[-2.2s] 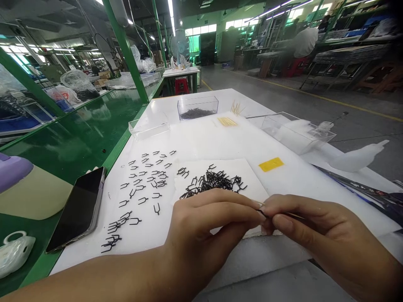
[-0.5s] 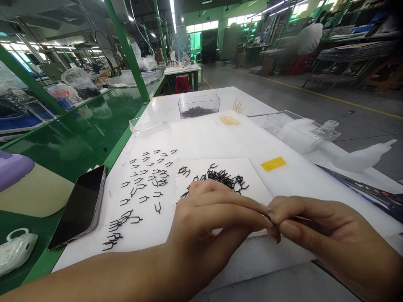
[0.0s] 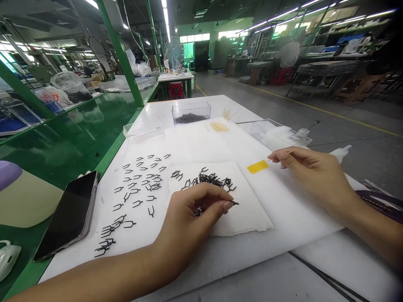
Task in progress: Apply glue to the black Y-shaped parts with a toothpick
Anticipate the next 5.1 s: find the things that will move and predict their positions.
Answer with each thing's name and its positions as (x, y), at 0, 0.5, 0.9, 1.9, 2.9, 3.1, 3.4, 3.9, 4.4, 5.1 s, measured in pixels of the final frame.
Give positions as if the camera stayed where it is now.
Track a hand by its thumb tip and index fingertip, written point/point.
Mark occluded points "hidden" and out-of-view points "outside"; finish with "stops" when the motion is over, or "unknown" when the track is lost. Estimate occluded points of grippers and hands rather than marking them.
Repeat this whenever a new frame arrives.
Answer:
wooden toothpick: (278, 158) (278, 159) (281, 156) (261, 198) (260, 197) (259, 197) (260, 197) (286, 168) (267, 196) (266, 199)
black Y-shaped part: (232, 203) (231, 202) (230, 200) (234, 209) (234, 208) (234, 208) (234, 209) (233, 206) (238, 209) (237, 209)
left hand: (230, 201)/(236, 202) (233, 200)/(232, 203) (231, 197)/(230, 201) (235, 206)/(231, 212) (235, 204)/(230, 208) (235, 204)/(231, 209) (235, 204)/(231, 209) (234, 200)/(231, 207) (231, 215)/(239, 216) (230, 213)/(238, 216)
right hand: (274, 150)/(271, 158) (271, 151)/(271, 163) (276, 146)/(274, 159) (261, 193)/(251, 205) (259, 192)/(250, 204) (259, 192)/(249, 204) (259, 192)/(249, 204) (288, 165)/(279, 172) (266, 189)/(257, 201) (265, 193)/(256, 205)

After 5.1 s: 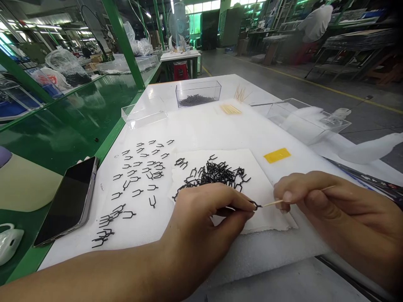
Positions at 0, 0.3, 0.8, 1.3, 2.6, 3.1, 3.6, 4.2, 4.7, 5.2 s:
wooden toothpick: (297, 196) (296, 196) (296, 196) (297, 194) (305, 180) (307, 181) (304, 180) (304, 181) (305, 181) (300, 179)
black Y-shaped part: (256, 206) (255, 205) (254, 203) (254, 203) (166, 173) (170, 174) hidden hidden hidden hidden
black Y-shaped part: hidden hidden hidden hidden hidden hidden hidden hidden (196, 178) (249, 184)
left hand: (245, 209)/(257, 215) (243, 206)/(256, 214) (238, 208)/(254, 213) (237, 205)/(252, 210) (167, 171)/(171, 177) (173, 174)/(171, 178) (167, 171)/(168, 176) (186, 180)/(188, 189) (193, 177)/(194, 182) (255, 180)/(250, 180)
right hand: (296, 189)/(282, 203) (298, 190)/(284, 206) (298, 190)/(280, 203) (300, 189)/(282, 201) (316, 167)/(290, 180) (317, 168)/(287, 181) (316, 169)/(287, 182) (313, 168)/(285, 180) stops

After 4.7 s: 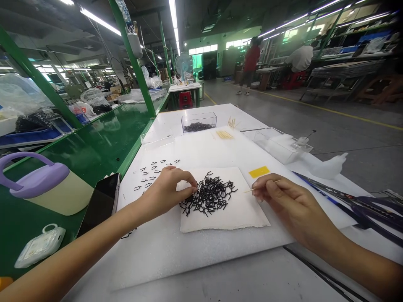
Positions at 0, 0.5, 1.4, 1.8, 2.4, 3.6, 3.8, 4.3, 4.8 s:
wooden toothpick: (262, 187) (259, 186) (247, 199) (249, 205) (248, 205) (247, 205) (247, 205) (252, 203) (247, 205)
black Y-shaped part: (196, 188) (228, 189) (243, 211) (245, 215) stops
left hand: (194, 187)/(195, 191) (231, 186)/(229, 187) (246, 205)/(238, 207) (250, 207)/(241, 211) (252, 211)/(238, 213) (254, 209)/(237, 213) (253, 211)/(237, 215) (243, 213)/(245, 220) (241, 216)/(250, 223)
right hand: (263, 179)/(254, 187) (263, 179)/(253, 188) (242, 209)/(242, 214) (244, 212)/(243, 222) (243, 217)/(244, 223) (243, 215)/(244, 220) (243, 217)/(245, 220) (244, 208)/(244, 217) (244, 215)/(243, 219)

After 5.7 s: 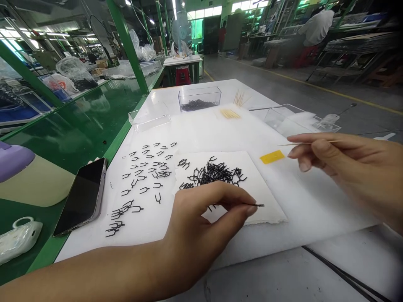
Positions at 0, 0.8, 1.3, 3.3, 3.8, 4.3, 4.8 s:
wooden toothpick: hidden (299, 147) (293, 190) (310, 146) (296, 154) (307, 146) (289, 188)
black Y-shaped part: (256, 205) (249, 198) (251, 202) (250, 200) (251, 202) (250, 200) (250, 205)
left hand: (254, 205)/(261, 208) (253, 199)/(249, 199) (252, 201)/(252, 204) (252, 196)/(250, 201) (251, 199)/(251, 200) (258, 198)/(251, 200) (269, 209)/(251, 200)

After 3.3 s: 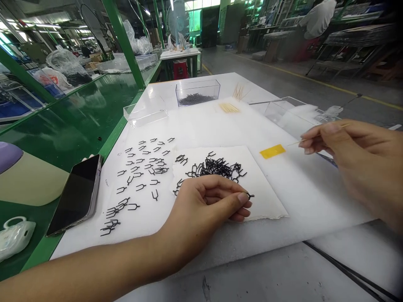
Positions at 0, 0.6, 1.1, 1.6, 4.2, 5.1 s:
wooden toothpick: (313, 138) (297, 148) (309, 138) (292, 183) (286, 186) (289, 181)
left hand: (253, 192)/(251, 197) (252, 194)/(252, 195) (258, 194)/(251, 195) (271, 204)/(252, 195) (266, 202)/(250, 194) (268, 201)/(251, 195)
right hand: (323, 119)/(305, 142) (295, 128)/(290, 144) (306, 126)/(298, 143) (297, 174)/(281, 186) (291, 180)/(278, 192) (293, 173)/(275, 186)

